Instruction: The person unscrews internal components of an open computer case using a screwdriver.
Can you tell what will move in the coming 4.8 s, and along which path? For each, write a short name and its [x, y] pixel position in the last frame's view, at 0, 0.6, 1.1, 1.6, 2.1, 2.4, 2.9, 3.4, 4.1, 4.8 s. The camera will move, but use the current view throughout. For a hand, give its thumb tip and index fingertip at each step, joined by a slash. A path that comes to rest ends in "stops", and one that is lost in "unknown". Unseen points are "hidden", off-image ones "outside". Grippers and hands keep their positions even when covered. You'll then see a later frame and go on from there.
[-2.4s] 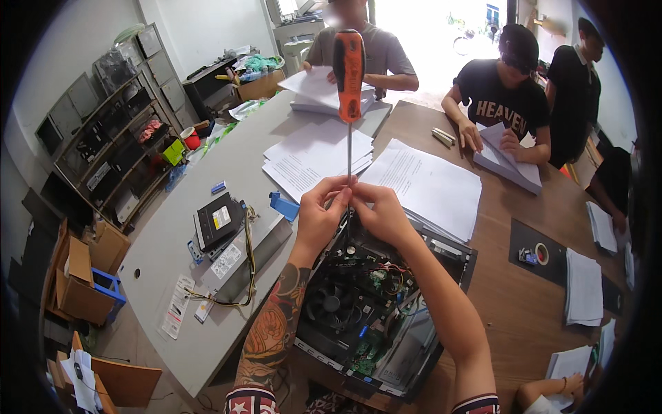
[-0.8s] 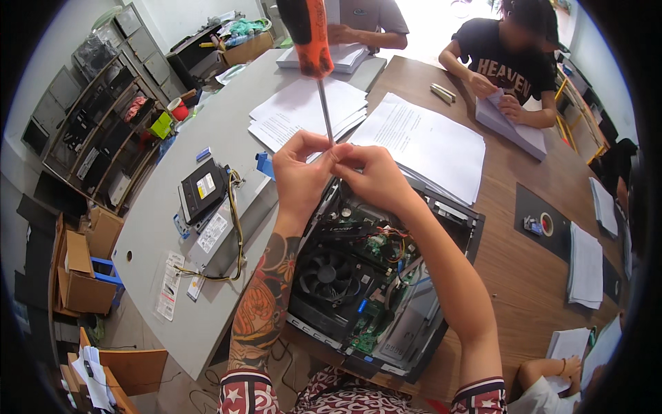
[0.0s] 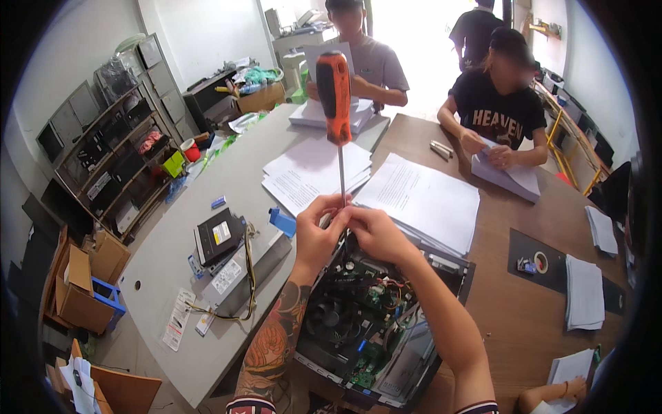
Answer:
long screwdriver with orange and black handle: [340, 153] [342, 157] [337, 152] [342, 152] [338, 153] [333, 160] [337, 162] [350, 151] [346, 158] [327, 158]
left hand: [347, 209]/[346, 197] [347, 204]/[347, 197] [351, 204]/[342, 193] [345, 205]/[342, 194] [340, 207]/[339, 195] [333, 203]/[339, 199] [338, 206]/[339, 202] [335, 199]/[326, 212] [348, 208]/[350, 192] [349, 210]/[339, 208]
right hand: [347, 222]/[340, 217] [341, 225]/[341, 218] [340, 227]/[339, 222] [342, 227]/[341, 224] [341, 226]/[337, 224] [339, 226]/[338, 224] [340, 227]/[340, 223] [344, 222]/[347, 223] [343, 226]/[347, 224] [335, 235]/[333, 228]

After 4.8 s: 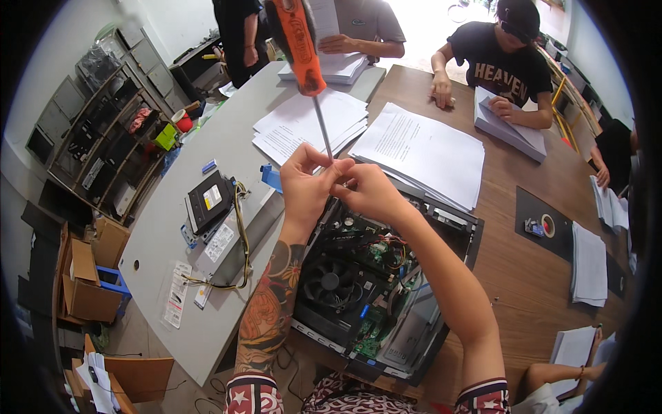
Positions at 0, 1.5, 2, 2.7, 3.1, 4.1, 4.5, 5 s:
long screwdriver with orange and black handle: [318, 107] [319, 105] [320, 102] [337, 91] [328, 94] [310, 101] [316, 96] [320, 98]
left hand: [345, 162]/[333, 160] [338, 160]/[337, 151] [343, 160]/[333, 154] [340, 159]/[341, 151] [341, 158]/[340, 152] [338, 161]/[333, 159] [340, 159]/[341, 154] [344, 159]/[345, 153]
right hand: [331, 190]/[329, 182] [329, 181]/[337, 179] [332, 184]/[329, 171] [337, 173]/[342, 167] [336, 174]/[335, 168] [333, 183]/[327, 176] [336, 181]/[330, 174] [336, 182]/[333, 177]

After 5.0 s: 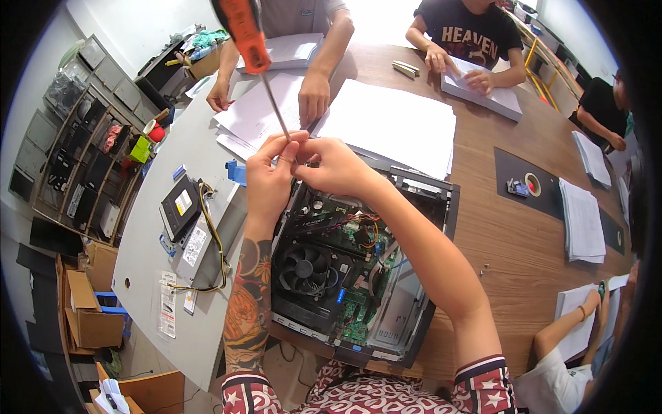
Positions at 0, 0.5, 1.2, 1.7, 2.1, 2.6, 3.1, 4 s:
long screwdriver with orange and black handle: [267, 85] [274, 90] [255, 101] [282, 77] [291, 79] [271, 83] [278, 80] [281, 81]

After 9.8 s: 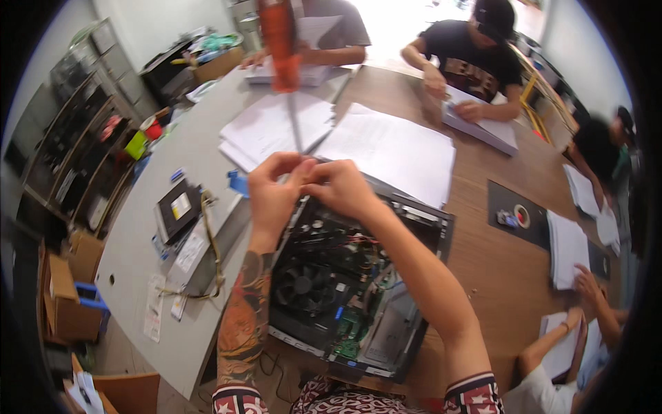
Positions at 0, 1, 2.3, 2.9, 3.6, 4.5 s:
long screwdriver with orange and black handle: [292, 103] [292, 105] [439, 36] [577, 151] [585, 167] [582, 172]
left hand: [306, 161]/[303, 158] [306, 162]/[311, 158] [324, 170]/[329, 169] [467, 287]/[469, 285] [470, 253]/[473, 248] [369, 230]/[372, 227]
right hand: [299, 190]/[306, 184] [299, 189]/[311, 185] [496, 160]/[481, 152] [566, 197]/[550, 196] [573, 202]/[558, 195] [573, 197]/[558, 188]

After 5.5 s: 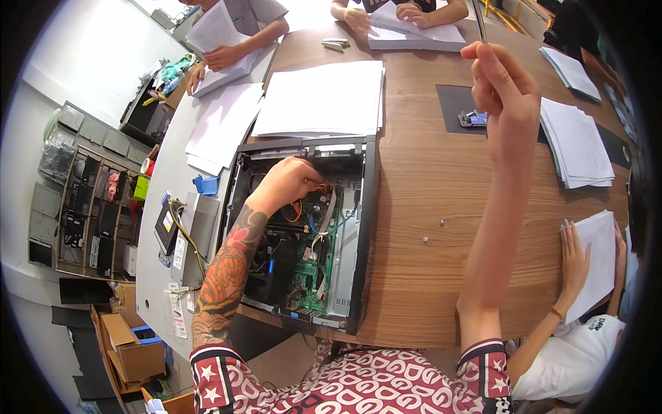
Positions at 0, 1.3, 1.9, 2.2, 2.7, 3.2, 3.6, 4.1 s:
long screwdriver with orange and black handle: [479, 19] [462, 10] outside [290, 12] [281, 53] [277, 69] [278, 77] [264, 83]
left hand: [315, 187]/[319, 181] [316, 188]/[319, 182] [321, 186]/[325, 181] [325, 187]/[328, 182] [324, 189]/[327, 183] [319, 185]/[324, 181] [279, 139]/[285, 117] [287, 125]/[289, 105]
right hand: [482, 48]/[462, 51] [468, 48]/[449, 54] [336, 57]/[310, 69] [289, 100]/[281, 107] [291, 130]/[289, 133] [293, 137]/[293, 139] [294, 140]/[290, 141] [294, 145]/[286, 130]

